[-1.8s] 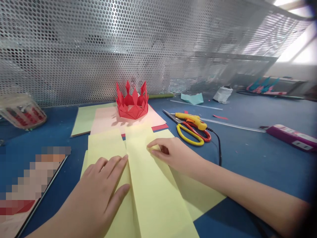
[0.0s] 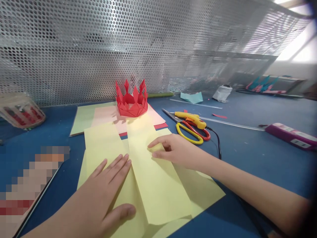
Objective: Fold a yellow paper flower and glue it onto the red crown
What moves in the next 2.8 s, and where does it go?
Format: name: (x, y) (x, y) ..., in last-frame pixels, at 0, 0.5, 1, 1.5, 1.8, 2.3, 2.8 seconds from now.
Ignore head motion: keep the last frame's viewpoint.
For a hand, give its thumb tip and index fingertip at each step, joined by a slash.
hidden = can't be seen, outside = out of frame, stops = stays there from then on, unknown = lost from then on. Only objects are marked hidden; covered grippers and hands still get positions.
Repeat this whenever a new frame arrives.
yellow paper half-sheet: (154, 165) (158, 164) (162, 164) (163, 163) (163, 163) (163, 162) (163, 157)
left hand: (128, 207)/(133, 163) (131, 208)/(144, 180) (126, 207)/(155, 200) (134, 230)/(152, 208) (131, 229)/(157, 216) outside/(157, 219) (134, 233)/(163, 215)
right hand: (152, 154)/(148, 151) (155, 152)/(151, 151) (157, 154)/(154, 148) (160, 156)/(156, 147) (160, 155)/(156, 147) (161, 155)/(158, 146) (161, 148)/(156, 141)

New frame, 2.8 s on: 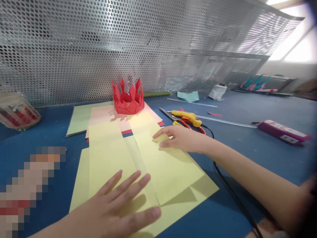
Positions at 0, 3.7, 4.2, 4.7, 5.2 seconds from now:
yellow paper half-sheet: (159, 155) (123, 145) stops
yellow paper half-sheet: (111, 164) (85, 169) stops
large yellow paper sheet: (186, 200) (163, 194) stops
left hand: (131, 230)/(159, 210) (123, 201)/(133, 180) (124, 202)/(133, 176) stops
right hand: (158, 146)/(153, 139) (158, 163)/(155, 155) (155, 155)/(143, 155) (157, 154)/(153, 154) (154, 156)/(150, 152)

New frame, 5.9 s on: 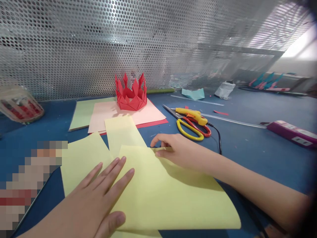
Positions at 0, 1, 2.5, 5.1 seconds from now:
large yellow paper sheet: (165, 189) (164, 189) (164, 191) (154, 188)
left hand: (124, 211)/(134, 174) (128, 218)/(135, 172) (129, 220)/(135, 173) (109, 210)/(123, 166)
right hand: (156, 152)/(152, 148) (155, 153)/(155, 150) (160, 172)/(148, 178) outside/(170, 228)

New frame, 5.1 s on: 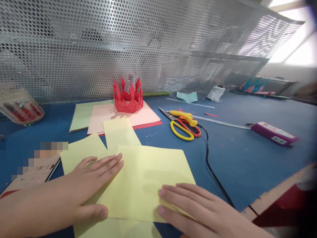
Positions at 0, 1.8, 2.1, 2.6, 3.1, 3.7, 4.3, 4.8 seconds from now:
large yellow paper sheet: (148, 182) (146, 189) (141, 190) (129, 195) (131, 192) (130, 191) (140, 192) (143, 193)
left hand: (108, 203)/(120, 164) (113, 197)/(120, 156) (105, 207)/(120, 157) (122, 167)/(125, 161) (125, 162)/(125, 168) (118, 162)/(122, 161) (117, 193)/(128, 165) (120, 199)/(128, 172)
right hand: (181, 231)/(159, 212) (181, 191)/(180, 177) (168, 195)/(164, 170) (137, 165)/(129, 142) (133, 153)/(141, 159) (133, 152)/(142, 159) (136, 149)/(140, 154) (137, 151)/(135, 146)

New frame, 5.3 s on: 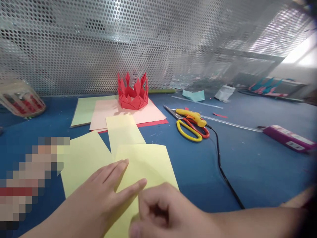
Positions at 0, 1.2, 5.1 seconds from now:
large yellow paper sheet: (144, 178) (146, 194) (148, 167)
left hand: (128, 237)/(143, 180) outside/(143, 183) (79, 209)/(113, 202)

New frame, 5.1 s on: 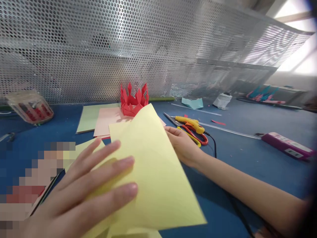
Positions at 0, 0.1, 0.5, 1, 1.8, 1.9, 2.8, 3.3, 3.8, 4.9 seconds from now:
large yellow paper sheet: (149, 172) (136, 165) (136, 177) (136, 192) (131, 196) (131, 196) (131, 198) (130, 198) (131, 199) (135, 192)
left hand: (84, 211)/(116, 204) (105, 204)/(147, 202) unknown
right hand: (158, 131)/(155, 132) (161, 128)/(156, 125) (154, 147)/(148, 138) (150, 160)/(146, 153) (151, 166)/(150, 151) (150, 166)/(150, 153) (153, 162)/(148, 156) (153, 155)/(149, 152) (155, 158)/(152, 159) (155, 147)/(154, 145)

